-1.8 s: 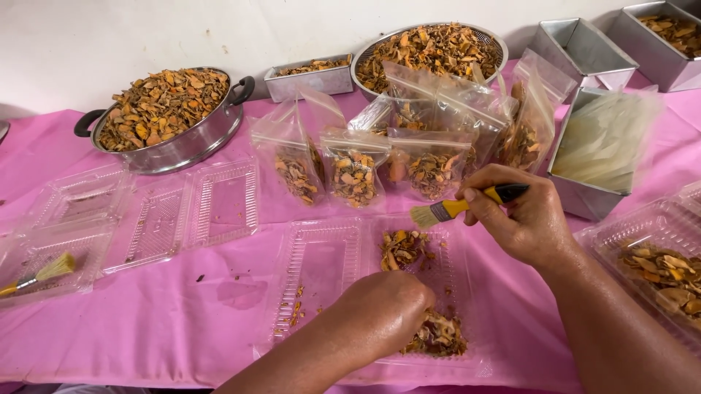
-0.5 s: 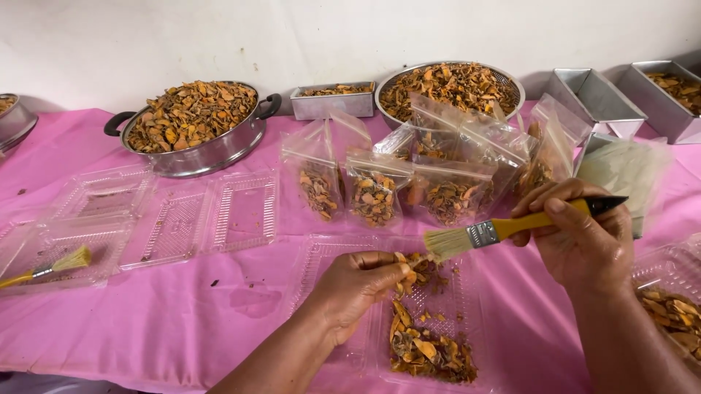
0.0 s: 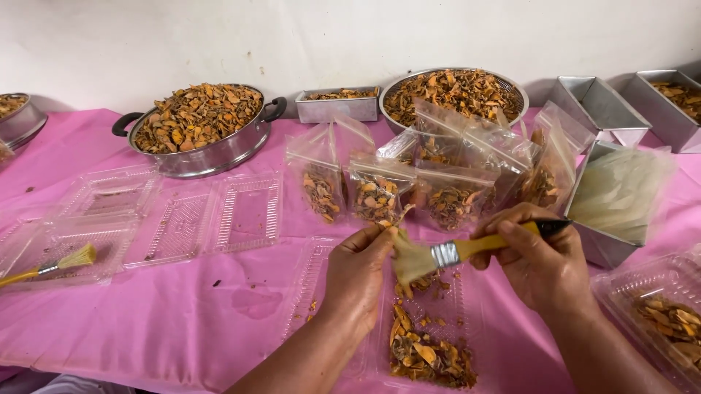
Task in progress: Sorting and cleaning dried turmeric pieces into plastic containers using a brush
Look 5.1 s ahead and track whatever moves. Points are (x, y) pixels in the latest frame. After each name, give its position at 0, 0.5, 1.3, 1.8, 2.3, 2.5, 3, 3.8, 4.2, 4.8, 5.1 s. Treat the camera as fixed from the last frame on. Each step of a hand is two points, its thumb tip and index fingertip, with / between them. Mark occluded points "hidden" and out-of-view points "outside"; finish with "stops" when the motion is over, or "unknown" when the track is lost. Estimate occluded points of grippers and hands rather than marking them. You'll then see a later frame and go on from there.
yellow-handled paintbrush: (480, 246) (533, 211) (535, 209) (530, 210) (492, 246) (503, 238) (492, 240) (510, 222) (506, 226) (511, 227) (498, 254)
dried turmeric piece: (388, 227) (429, 241) hidden hidden hidden hidden hidden hidden hidden hidden hidden
dried turmeric piece: hidden hidden hidden hidden (411, 285) (408, 260) (411, 264) hidden hidden hidden hidden
long dried turmeric sliver: hidden hidden hidden hidden hidden hidden hidden hidden hidden (436, 333) (424, 300)
left hand: (397, 235)/(400, 232) (429, 249)/(431, 237) (418, 323)/(427, 318) (417, 345)/(417, 339) (420, 277)/(425, 262) (415, 267)/(415, 261) (416, 271)/(417, 263) (408, 283)/(423, 288) (430, 358)/(441, 371) (448, 318)/(454, 305) (417, 283)/(423, 271)
right hand: (507, 227)/(498, 234) (560, 195)/(561, 206) (555, 190)/(552, 201) (549, 192)/(548, 203) (519, 233)/(506, 237) (526, 230)/(513, 229) (504, 232)/(493, 231) (515, 211)/(506, 212) (511, 213)/(504, 215) (518, 215)/(511, 217) (521, 238)/(508, 244)

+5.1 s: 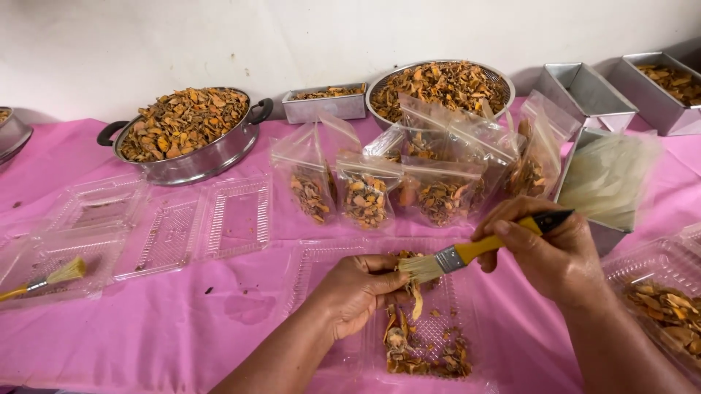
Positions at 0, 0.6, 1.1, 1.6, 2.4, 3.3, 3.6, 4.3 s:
yellow-handled paintbrush: (482, 246) (476, 249) (490, 255) (507, 220) (500, 218) (503, 218) (497, 246) (502, 230)
dried turmeric piece: hidden hidden hidden hidden hidden (415, 288) (409, 276) (416, 274)
left hand: (407, 279)/(413, 266) (398, 274)/(403, 261) (415, 292)/(421, 275) (406, 252)/(414, 236) (393, 359)/(401, 369) (420, 289)/(419, 281) (408, 271)/(410, 265) (412, 268)/(418, 266)
right hand: (504, 229)/(492, 236) (495, 223)/(484, 233) (500, 222)/(493, 239) (519, 196)/(515, 206) (512, 196)/(509, 208) (525, 196)/(520, 207) (513, 221)/(502, 232) (525, 210)/(517, 213)

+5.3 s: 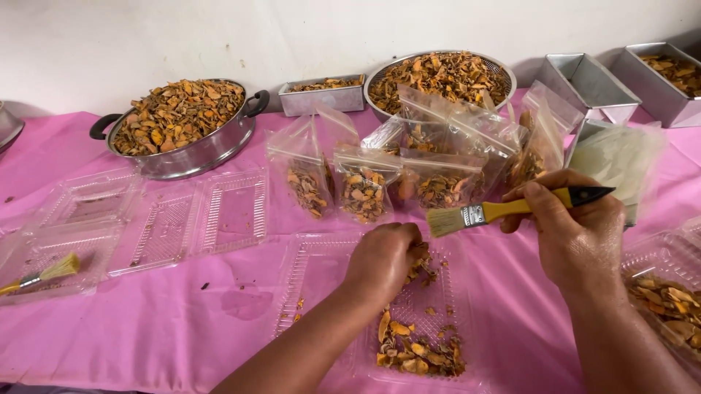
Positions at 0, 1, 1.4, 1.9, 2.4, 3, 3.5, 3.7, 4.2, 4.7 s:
yellow-handled paintbrush: (515, 208) (517, 206) (515, 207) (515, 207) (514, 207) (494, 238) (489, 252) (488, 253) (520, 204) (525, 203)
dried turmeric piece: hidden hidden hidden hidden hidden (410, 293) (405, 287) (401, 281) (405, 263) hidden
left hand: (419, 255)/(419, 251) (409, 343)/(426, 351) (425, 370)/(428, 376) (432, 358)/(445, 364) (453, 387)/(443, 375) (418, 285)/(421, 273) (408, 274)/(412, 266) (405, 267)/(406, 261) (407, 265)/(408, 256) (404, 269)/(414, 266)
right hand: (527, 185)/(525, 195) (532, 185)/(529, 195) (527, 183)/(524, 195) (527, 185)/(526, 194) (527, 186)/(521, 196) (519, 225)/(502, 228) (515, 231)/(499, 240) (511, 231)/(493, 242) (538, 189)/(529, 194) (544, 186)/(538, 191)

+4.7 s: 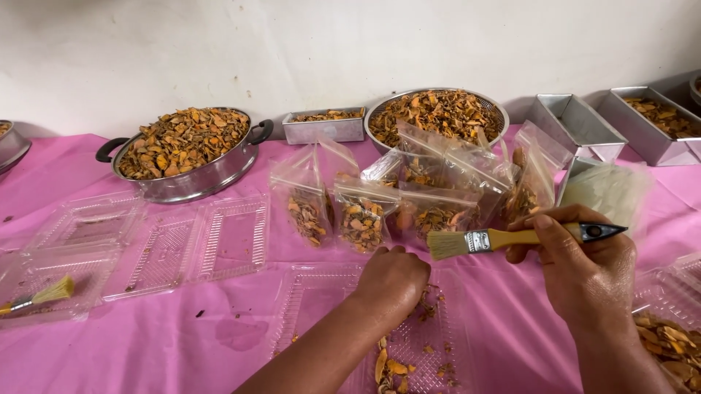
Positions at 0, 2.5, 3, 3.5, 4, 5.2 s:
yellow-handled paintbrush: (519, 236) (508, 237) (502, 251) (481, 267) (509, 241) (504, 242)
dried turmeric piece: hidden hidden (409, 324) (398, 296) hidden hidden
right hand: (537, 221)/(531, 225) (519, 221)/(510, 230) (524, 241)/(514, 244) (496, 250)/(485, 259) (525, 220)/(519, 231) (517, 221)/(517, 232)

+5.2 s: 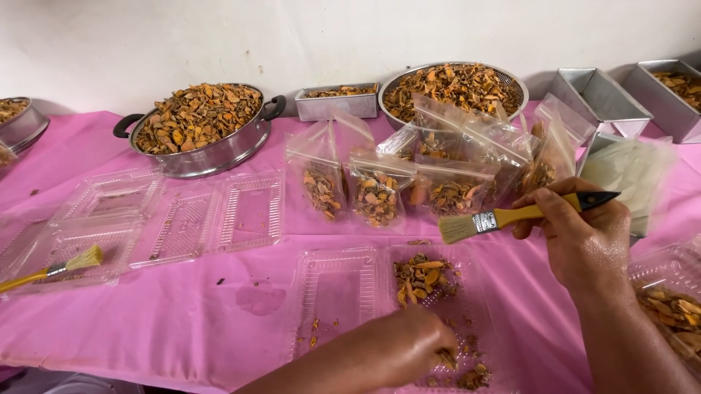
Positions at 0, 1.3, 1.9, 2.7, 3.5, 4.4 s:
yellow-handled paintbrush: (524, 213) (528, 209) (537, 205) (529, 209) stops
left hand: (436, 361)/(458, 361) (435, 251)/(437, 256) (423, 227)/(442, 233) (437, 228)/(441, 221) (423, 390)/(415, 390) (408, 332)/(407, 329)
right hand: (538, 192)/(537, 204) (544, 190)/(540, 197) (554, 186)/(548, 193) (542, 191)/(533, 200) (545, 188)/(543, 196) (550, 191)/(546, 199)

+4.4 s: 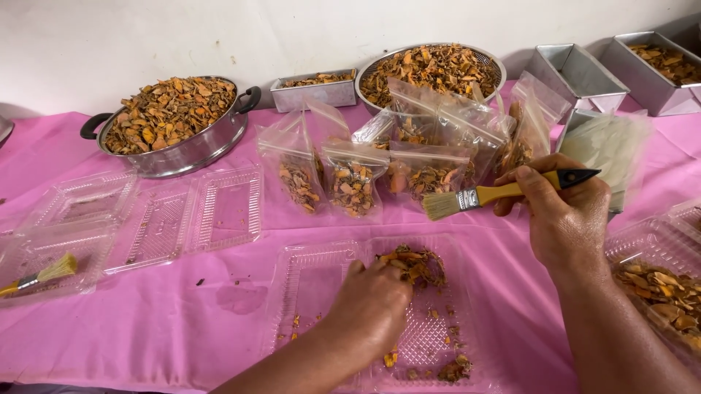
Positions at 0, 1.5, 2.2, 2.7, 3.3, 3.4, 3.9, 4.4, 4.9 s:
yellow-handled paintbrush: (506, 190) (502, 191) (502, 192) (481, 210) (509, 189) (509, 189) (507, 190) (507, 191) (474, 244)
dried turmeric piece: hidden hidden (409, 310) (393, 232) hidden hidden hidden hidden hidden
pinch of dried turmeric bits: (455, 369) (455, 369) (455, 369) (455, 369) (455, 369) (455, 369) (461, 360) (458, 354) (391, 276)
left hand: (389, 320)/(388, 317) (391, 372)/(410, 365) (402, 311)/(419, 312) (390, 237)/(392, 222) (421, 359)/(440, 365) (429, 358)/(437, 366) (441, 368)/(442, 376) (454, 364)/(460, 354) (391, 273)/(396, 272)
right hand: (522, 169)/(519, 178) (514, 170)/(513, 182) (519, 172)/(515, 181) (501, 193)/(492, 199) (525, 167)/(528, 174) (525, 167)/(527, 175) (524, 168)/(525, 177) (524, 168)/(525, 178) (485, 225)/(475, 232)

